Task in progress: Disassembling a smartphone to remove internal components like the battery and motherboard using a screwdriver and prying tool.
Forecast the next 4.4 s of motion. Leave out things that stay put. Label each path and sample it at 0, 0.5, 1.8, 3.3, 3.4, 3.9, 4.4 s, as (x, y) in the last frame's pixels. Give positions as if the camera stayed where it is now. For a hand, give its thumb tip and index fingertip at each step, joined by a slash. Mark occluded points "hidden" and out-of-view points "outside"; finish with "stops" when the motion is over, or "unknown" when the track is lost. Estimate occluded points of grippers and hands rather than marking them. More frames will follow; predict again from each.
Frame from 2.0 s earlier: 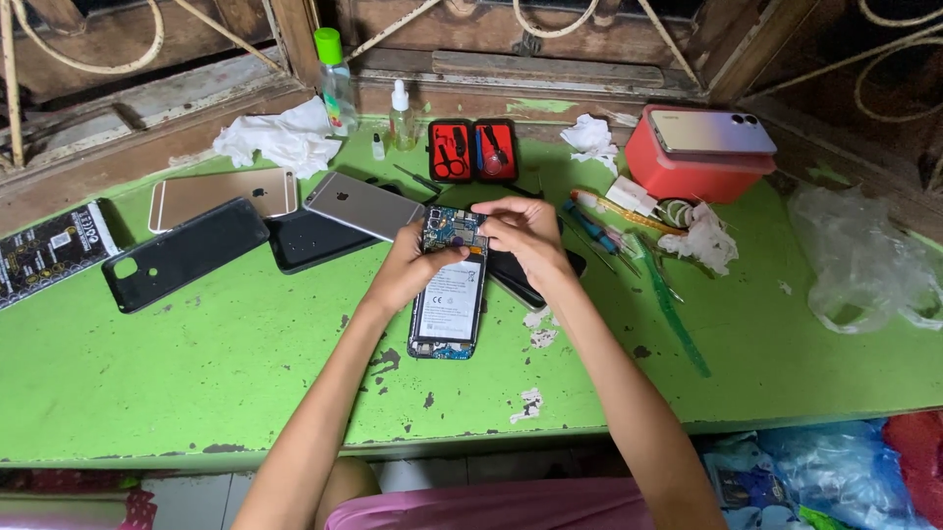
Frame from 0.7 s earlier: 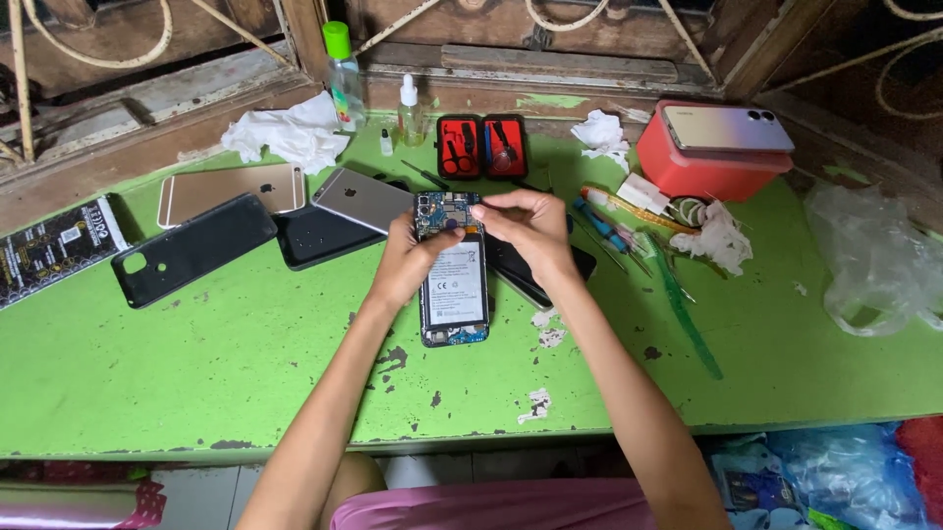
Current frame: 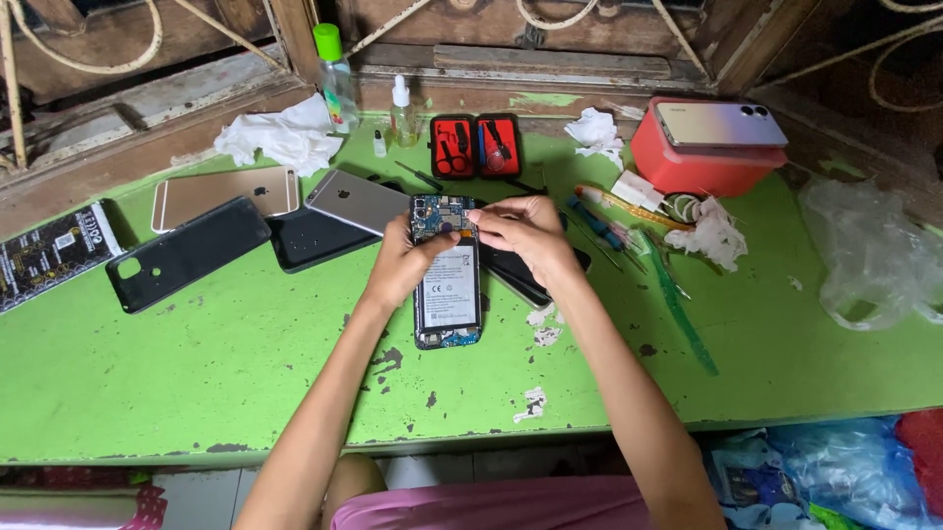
opened smartphone with exposed battery and motherboard: (445, 272) (444, 274) (444, 273) (424, 251) stops
tiny white chip: hidden hidden (477, 219) (522, 251) (522, 251) (513, 251) (513, 251)
black phone back cover: (507, 266) (507, 266) (507, 266) (507, 266) (507, 266) (508, 243) (504, 239)
left hand: (461, 236)/(454, 232) (459, 239)/(452, 234) (460, 239)/(455, 235) (422, 223)/(410, 220) (419, 222)/(408, 220) (415, 218)/(403, 215) (415, 218)/(403, 215)
right hand: (465, 217)/(471, 213) (470, 217)/(471, 218) (469, 222)/(476, 214) (513, 254)/(519, 251) (520, 247)/(519, 247) (520, 303)/(530, 226) (513, 294)/(532, 226)

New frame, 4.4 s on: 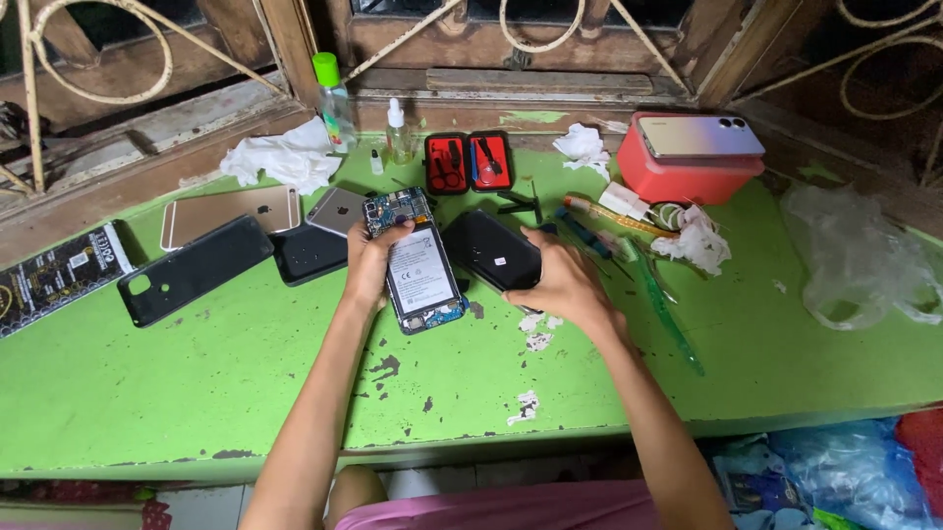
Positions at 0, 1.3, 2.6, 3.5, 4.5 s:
opened smartphone with exposed battery and motherboard: (415, 261) (415, 261) (458, 237) (481, 241) (481, 238)
black phone back cover: (492, 250) (488, 251) (499, 228) hidden hidden
left hand: (409, 232)/(397, 229) (408, 231)/(397, 230) (439, 224)/(426, 212) (442, 237)/(439, 201) (438, 236)/(438, 196)
right hand: (505, 303)/(522, 237) (497, 299)/(516, 232) (511, 249)/(514, 223) (529, 229)/(536, 209) (536, 230)/(539, 209)

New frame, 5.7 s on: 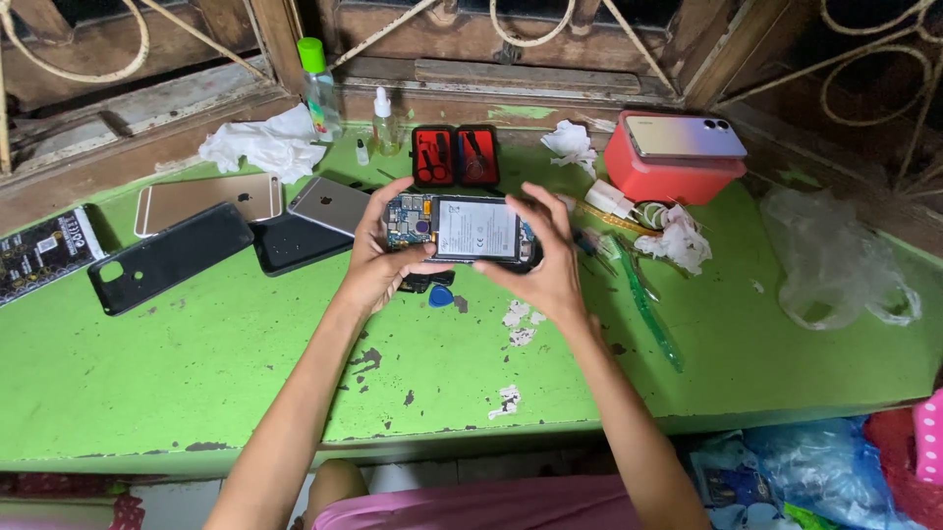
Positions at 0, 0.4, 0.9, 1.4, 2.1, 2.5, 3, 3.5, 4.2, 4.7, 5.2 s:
opened smartphone with exposed battery and motherboard: (461, 230) (465, 239) (468, 245) (469, 247) (459, 241) (453, 237) (455, 244) (454, 241) (447, 250) stops
left hand: (430, 252)/(406, 177) (436, 257)/(416, 180) (441, 267)/(429, 189) (437, 264)/(427, 188) (443, 265)/(427, 186) (438, 259)/(418, 177) (436, 265)/(420, 180) (421, 257)/(411, 176) (416, 266)/(413, 177) (419, 273)/(421, 179) (418, 269)/(421, 183)
right hand: (481, 266)/(510, 200) (484, 275)/(497, 213) (487, 276)/(505, 225) (477, 286)/(485, 229) (470, 282)/(463, 214) (464, 277)/(447, 207) (463, 287)/(458, 235) (458, 282)/(447, 216) (450, 285)/(431, 276) (455, 286)/(432, 275) (458, 286)/(432, 270)

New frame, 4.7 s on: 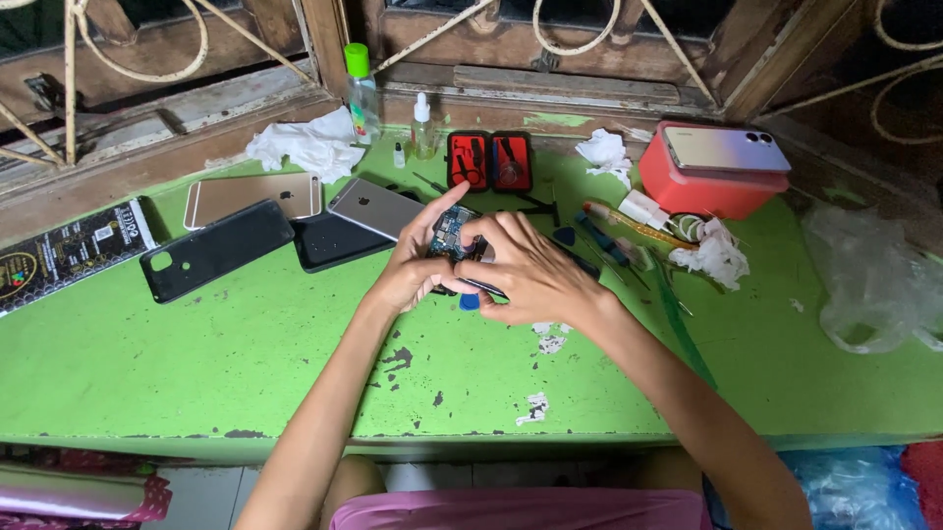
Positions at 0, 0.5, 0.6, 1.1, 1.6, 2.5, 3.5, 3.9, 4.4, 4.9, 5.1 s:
opened smartphone with exposed battery and motherboard: (480, 256) (485, 257) (491, 253) (497, 244) (497, 248) (499, 249) (499, 249) (499, 248) (498, 246) (490, 252) (484, 255)
left hand: (453, 275)/(459, 184) (452, 271)/(459, 188) (453, 269)/(456, 182) (452, 267)/(442, 179) (456, 273)/(450, 181) (474, 269)/(468, 190) (474, 273)/(469, 198) (474, 274)/(469, 198) (471, 272)/(462, 191) (462, 264)/(447, 178) (454, 256)/(441, 178)
right hand: (487, 290)/(465, 279) (491, 291)/(467, 273) (497, 287)/(484, 242) (514, 283)/(535, 222) (524, 294)/(538, 229) (522, 290)/(540, 235) (521, 285)/(539, 230) (517, 289)/(537, 233) (521, 286)/(540, 233) (530, 260)/(524, 239) (519, 264)/(515, 252)

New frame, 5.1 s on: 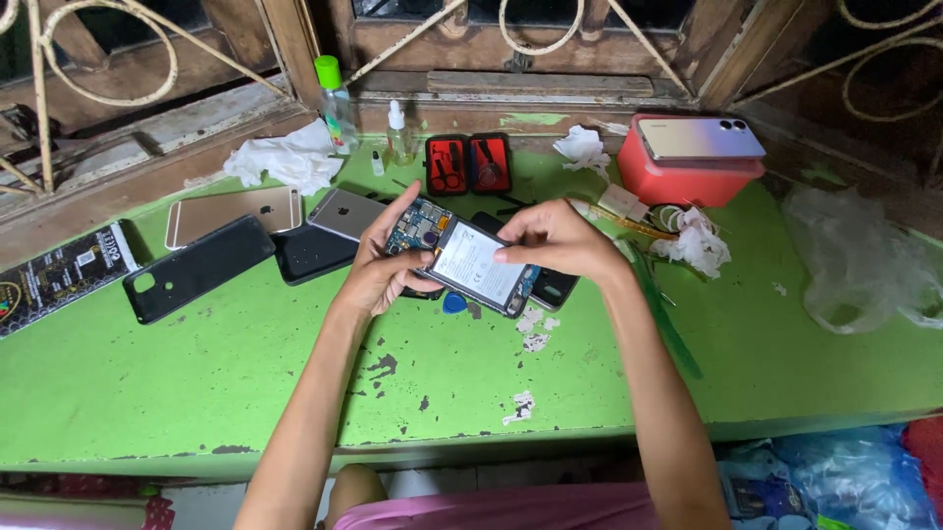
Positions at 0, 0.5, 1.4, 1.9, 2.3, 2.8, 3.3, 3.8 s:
left hand: (431, 259)/(414, 183) (427, 245)/(413, 184) (426, 237)/(439, 217) (421, 235)/(436, 214) (428, 253)/(436, 216) (444, 272)/(435, 218) (448, 269)/(439, 223) (446, 274)/(440, 231)
right hand: (495, 263)/(492, 252) (492, 268)/(492, 256) (498, 264)/(497, 251) (496, 268)/(497, 253) (492, 271)/(497, 247) (490, 259)/(497, 237) stops

